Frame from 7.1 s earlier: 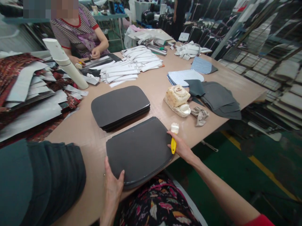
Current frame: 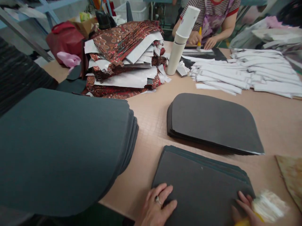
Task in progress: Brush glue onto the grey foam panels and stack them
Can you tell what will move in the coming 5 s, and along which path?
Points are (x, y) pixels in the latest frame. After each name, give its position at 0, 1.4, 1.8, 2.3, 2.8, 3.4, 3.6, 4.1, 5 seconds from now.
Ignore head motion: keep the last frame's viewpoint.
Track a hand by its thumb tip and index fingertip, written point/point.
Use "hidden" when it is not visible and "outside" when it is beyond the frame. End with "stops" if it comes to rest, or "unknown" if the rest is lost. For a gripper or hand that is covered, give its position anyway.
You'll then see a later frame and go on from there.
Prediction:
yellow-handled glue brush: (257, 217) (247, 211) (231, 203) (184, 170) (185, 171) (191, 173) (192, 177) (203, 184) (218, 222)
grey foam panel: (198, 198) (192, 198) (201, 201) (207, 205) stops
dark green leather panel: (59, 148) (59, 148) (59, 148) (59, 148) (59, 148) (59, 148) (59, 148) (44, 139) (69, 185)
left hand: (167, 212)/(174, 201) (159, 201)/(164, 184) (165, 164)/(171, 150) (168, 166)/(169, 143) (169, 167)/(174, 148) unknown
right hand: (231, 206)/(231, 197) (228, 205)/(230, 195) (213, 196)/(215, 190) (177, 171)/(175, 164) (177, 173)/(175, 166) (181, 175)/(181, 168) (182, 176)/(182, 170) (186, 182)/(187, 175) (168, 219)/(179, 192)

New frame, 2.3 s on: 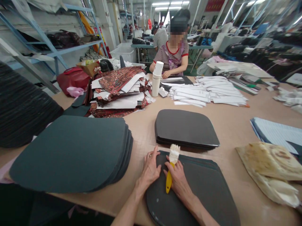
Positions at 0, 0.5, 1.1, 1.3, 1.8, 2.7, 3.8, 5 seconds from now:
yellow-handled glue brush: (171, 168) (171, 168) (176, 169) (177, 172) (181, 171) (161, 156) (286, 178) (162, 115)
dark green leather panel: (71, 152) (71, 152) (71, 152) (71, 152) (72, 148) (95, 166) (196, 190) (198, 159)
left hand: (159, 166)/(157, 147) (159, 167)/(161, 151) (135, 184)/(131, 167) (102, 182)/(102, 168) (92, 173)/(89, 171) outside/(145, 212) (175, 164)/(180, 152) (181, 145)/(184, 136)
right hand: (166, 170)/(164, 164) (166, 171)/(164, 165) (170, 172)/(169, 167) (170, 173)/(170, 168) (170, 173)/(171, 167) (144, 161)/(149, 151) (276, 171)/(256, 157) (158, 115)/(160, 118)

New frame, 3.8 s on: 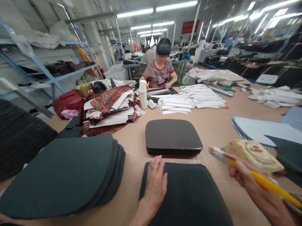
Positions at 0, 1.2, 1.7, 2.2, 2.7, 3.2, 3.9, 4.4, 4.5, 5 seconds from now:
yellow-handled glue brush: (245, 171) (148, 127) (158, 109) (167, 110) (193, 112) (199, 117) (218, 153) (170, 143) (159, 143) (165, 145)
dark green leather panel: (182, 198) (179, 188) stops
left hand: (161, 174)/(165, 161) (170, 153)/(171, 144) (171, 153)/(171, 144) (170, 155)/(171, 144) (164, 150)/(170, 142) (163, 148)/(170, 141) (165, 149)/(171, 142) (144, 138)/(147, 131) stops
right hand: (236, 166)/(225, 156) (144, 128)/(147, 131) (154, 110)/(154, 111) (164, 112)/(163, 112) (191, 113)/(189, 113) (195, 115)/(194, 116) (211, 147)/(211, 148) (163, 140)/(164, 143) (154, 141)/(156, 144) (160, 142)/(162, 145)

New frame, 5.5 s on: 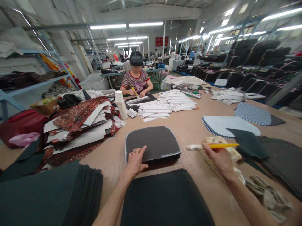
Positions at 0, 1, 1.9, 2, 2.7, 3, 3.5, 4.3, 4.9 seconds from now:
yellow-handled glue brush: (212, 146) (227, 159) (225, 136) (247, 162) (230, 221) (221, 212) (224, 214) (220, 217) (218, 210)
grey foam panel: (152, 143) (153, 142) (175, 132) (186, 127) (167, 210) (165, 211) (165, 215) (166, 217) (162, 217)
left hand: (145, 165)/(146, 148) (141, 161)/(145, 151) (124, 150)/(95, 131) (124, 164)/(97, 143) outside/(117, 203) outside/(118, 204) outside/(127, 213) outside/(132, 224) outside/(133, 222)
right hand: (204, 144)/(207, 151) (215, 155)/(209, 151) (205, 139)/(207, 136) (219, 149)/(225, 145) (214, 217)/(213, 198) (207, 210)/(206, 192) (210, 214)/(211, 193) (208, 221)/(206, 197) (208, 217)/(203, 196)

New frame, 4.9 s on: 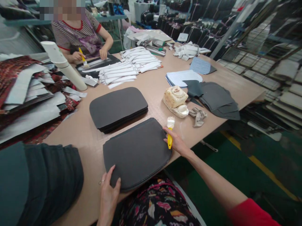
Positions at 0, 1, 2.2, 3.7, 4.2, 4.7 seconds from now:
yellow-handled glue brush: (170, 133) (168, 133) (166, 142) hidden hidden (164, 136)
grey foam panel: (136, 153) (135, 151) (137, 155) (153, 129) (153, 130) (138, 150)
left hand: (118, 176)/(114, 166) (118, 175)/(114, 166) (116, 174)/(115, 166) (152, 121)/(151, 123) (151, 121)/(150, 120) (147, 146)/(149, 137)
right hand: (164, 139)/(162, 130) (166, 139)/(161, 131) (160, 148)/(160, 141) unknown

